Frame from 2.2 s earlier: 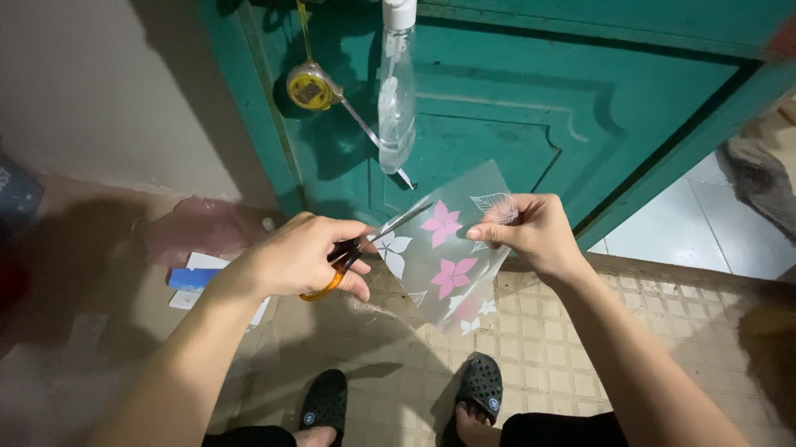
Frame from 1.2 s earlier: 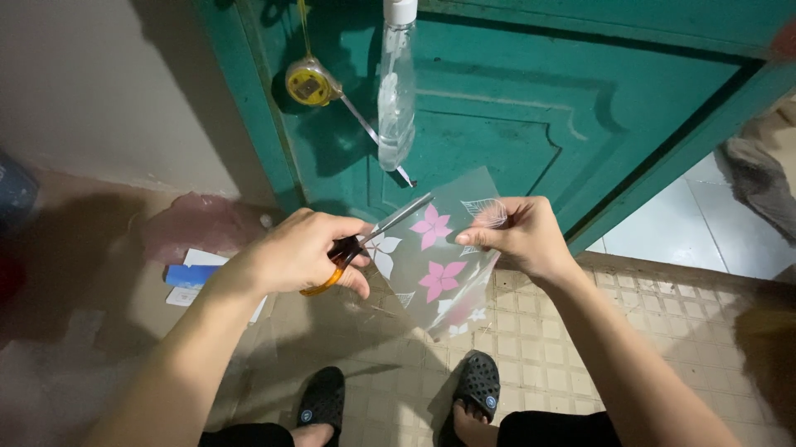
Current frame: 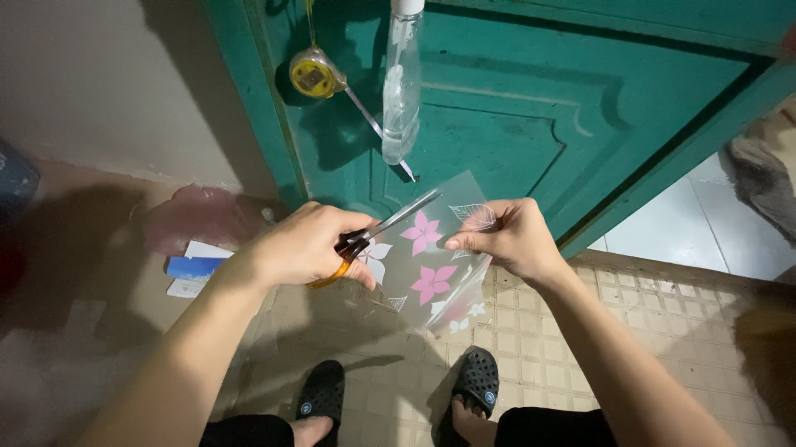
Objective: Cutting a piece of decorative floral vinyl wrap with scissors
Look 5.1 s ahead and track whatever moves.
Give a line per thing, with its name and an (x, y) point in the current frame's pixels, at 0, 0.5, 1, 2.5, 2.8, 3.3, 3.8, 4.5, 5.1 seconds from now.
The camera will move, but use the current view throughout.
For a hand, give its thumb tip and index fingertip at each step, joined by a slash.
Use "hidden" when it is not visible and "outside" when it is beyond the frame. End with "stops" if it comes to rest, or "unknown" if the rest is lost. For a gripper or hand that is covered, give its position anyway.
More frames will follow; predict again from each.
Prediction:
orange and black handled scissors: (364, 237) (369, 236) (373, 235) (382, 233) (383, 231) (384, 232) (382, 233) (384, 233) (377, 222)
translucent floral vinyl sheet: (430, 257) (426, 258) (424, 260) (417, 266) (415, 268) stops
left hand: (385, 290)/(353, 256) (391, 289)/(358, 252) (396, 288)/(357, 256) (400, 284)/(371, 251) (402, 281)/(387, 245) (406, 286)/(379, 252) (403, 285)/(372, 253) (405, 278)/(377, 249) (405, 266)/(382, 236)
right hand: (437, 247)/(455, 236) (432, 250)/(449, 240) (428, 253)/(444, 242) (423, 259)/(438, 248) stops

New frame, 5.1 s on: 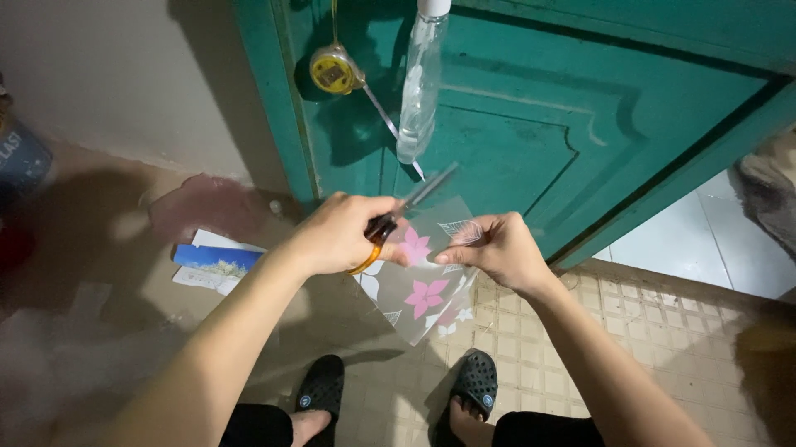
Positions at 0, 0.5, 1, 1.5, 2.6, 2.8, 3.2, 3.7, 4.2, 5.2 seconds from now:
orange and black handled scissors: (392, 219) (377, 188) (319, 154) (281, 138) (344, 177) (328, 173) (410, 229) (398, 220) (371, 201) (355, 195)
translucent floral vinyl sheet: (423, 269) (437, 255) (410, 249) (409, 208) (429, 242) (434, 239) (484, 255) (511, 242) (450, 224) (466, 241)
left hand: (417, 264)/(396, 233) (397, 222)/(400, 189) (370, 168)/(357, 140) (324, 135)/(309, 121) (392, 186)/(377, 162) (368, 173)/(355, 156) (459, 278)/(446, 208) (439, 265)/(437, 191) (410, 214)/(402, 182) (403, 205)/(386, 178)
right hand: (429, 262)/(445, 251) (449, 239)/(466, 233) (437, 274)/(437, 248) (448, 242)/(442, 238) (493, 217)/(480, 173) (460, 240)/(465, 181) (552, 166)/(574, 151) (610, 159)/(674, 161) (499, 316)/(481, 206) (504, 204)/(504, 222)

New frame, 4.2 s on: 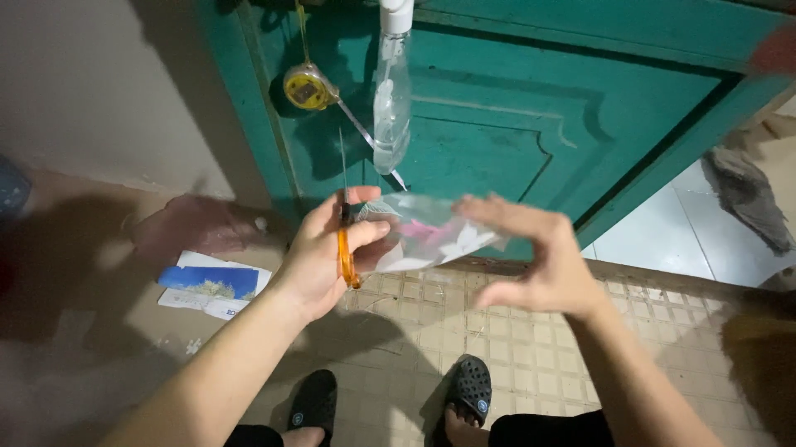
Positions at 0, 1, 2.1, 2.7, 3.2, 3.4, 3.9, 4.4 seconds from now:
orange and black handled scissors: (346, 214) (328, 209) (370, 229) (363, 229) (352, 222) (355, 226) (365, 266) (365, 271)
translucent floral vinyl sheet: (423, 232) (440, 247) (453, 286) (467, 261) (470, 251) (472, 253) (490, 242) (489, 248)
left hand: (384, 224)/(376, 193) (376, 216)/(358, 190) (406, 249)/(401, 220) (402, 257)/(399, 221) (391, 239)/(386, 208) (388, 248)/(390, 214) (389, 312)/(392, 274) (383, 319)/(394, 279)
right hand: (472, 319)/(451, 213) (476, 209)/(478, 227) (448, 238)/(460, 249) (481, 212)/(493, 223) (486, 201)/(496, 206) (487, 204)/(499, 208) (518, 193)/(528, 201) (511, 200)/(523, 204)

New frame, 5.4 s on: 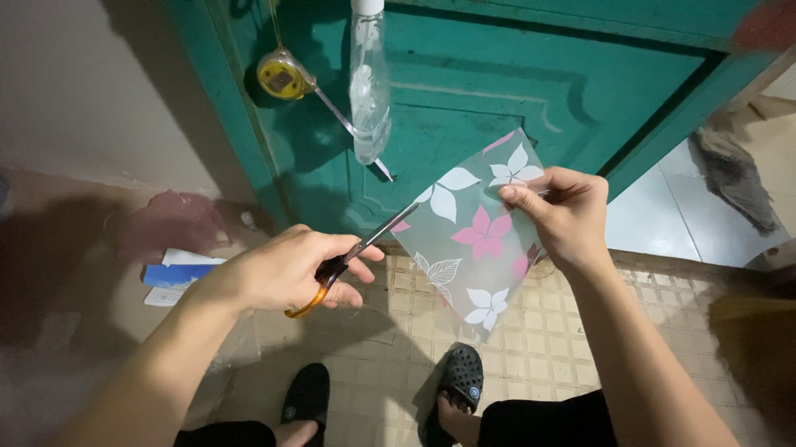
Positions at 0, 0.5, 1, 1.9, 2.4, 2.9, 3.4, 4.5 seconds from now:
translucent floral vinyl sheet: (473, 236) (468, 237) (462, 240) (456, 242) (450, 246) (446, 249) (442, 250) (435, 258)
left hand: (364, 304)/(374, 261) (371, 306)/(373, 270) (372, 309)/(378, 263) (377, 302)/(367, 270) (377, 301)/(371, 263) (380, 297)/(365, 262) (382, 299)/(350, 266) (387, 296)/(357, 266)
right hand: (491, 187)/(507, 187) (488, 191)/(503, 191) (482, 194)/(498, 194) (472, 196)/(487, 194) (465, 200)/(481, 198) (462, 202)/(477, 200) (457, 206)/(473, 204) (443, 214)/(457, 211)

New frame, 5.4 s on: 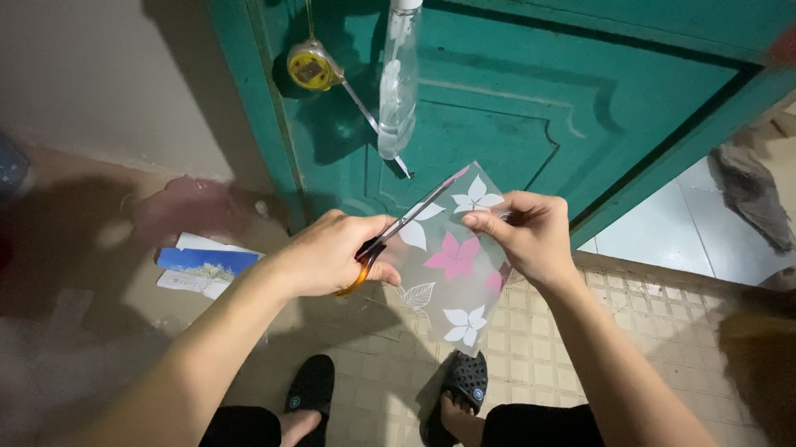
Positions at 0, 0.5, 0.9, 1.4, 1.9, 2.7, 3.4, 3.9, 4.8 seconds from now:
orange and black handled scissors: (381, 240) (380, 240) (382, 240) (382, 240) (384, 240) (347, 202) (356, 201) (358, 207) (353, 196)
translucent floral vinyl sheet: (448, 258) (446, 261) (441, 266) (437, 270) (434, 274) (448, 253) (452, 236) (449, 237) (459, 231)
left hand: (406, 279)/(395, 244) (410, 285)/(387, 257) (410, 284)/(379, 257) (412, 289)/(382, 259) (412, 286)/(380, 255) (390, 233)/(389, 186) (401, 228)/(395, 186) (406, 236)/(400, 197) (402, 203)/(390, 186)
right hand: (455, 217)/(471, 215) (453, 220)/(467, 220) (449, 225)/(462, 223) (441, 229)/(455, 228) (435, 232)/(449, 231) (469, 204)/(484, 215) (479, 197)/(495, 208) (490, 185)/(486, 206) (489, 229)/(480, 241)

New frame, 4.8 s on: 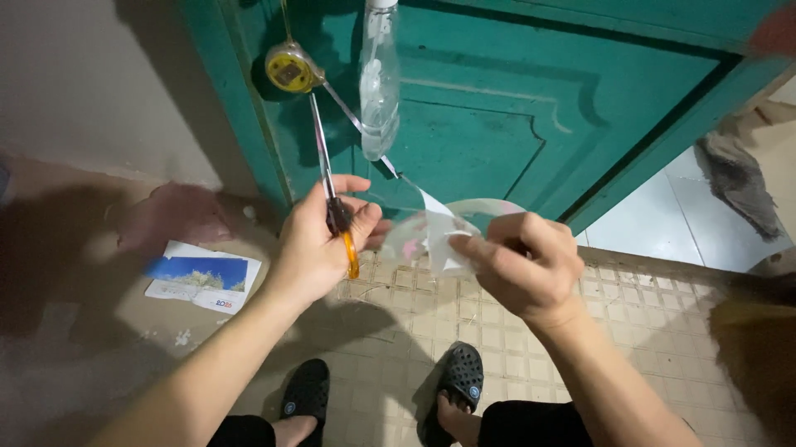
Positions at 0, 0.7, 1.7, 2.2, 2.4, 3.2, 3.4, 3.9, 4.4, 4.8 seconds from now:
orange and black handled scissors: (333, 201) (351, 217) (349, 216) (343, 211) (348, 215) (400, 253) stops
translucent floral vinyl sheet: (442, 233) (417, 285) (408, 275) (397, 258) (421, 218) (476, 196) (474, 194) (469, 195) (466, 196) (462, 200)
left hand: (383, 207)/(371, 189) (408, 231)/(392, 198) (398, 231)/(383, 193) (394, 222)/(376, 186) (399, 225)/(381, 189) (436, 288)/(426, 250) (437, 286)/(428, 242) (431, 280)/(424, 239) (435, 281)/(426, 233) (427, 275)/(420, 236)
right hand: (471, 231)/(463, 243) (449, 250)/(431, 253) (417, 285)/(402, 216) (432, 236)/(410, 221) (458, 209)/(443, 203) (480, 190)/(477, 190) (478, 190)/(476, 189) (478, 191)/(477, 193) (464, 192)/(470, 193) (459, 197)/(465, 196)

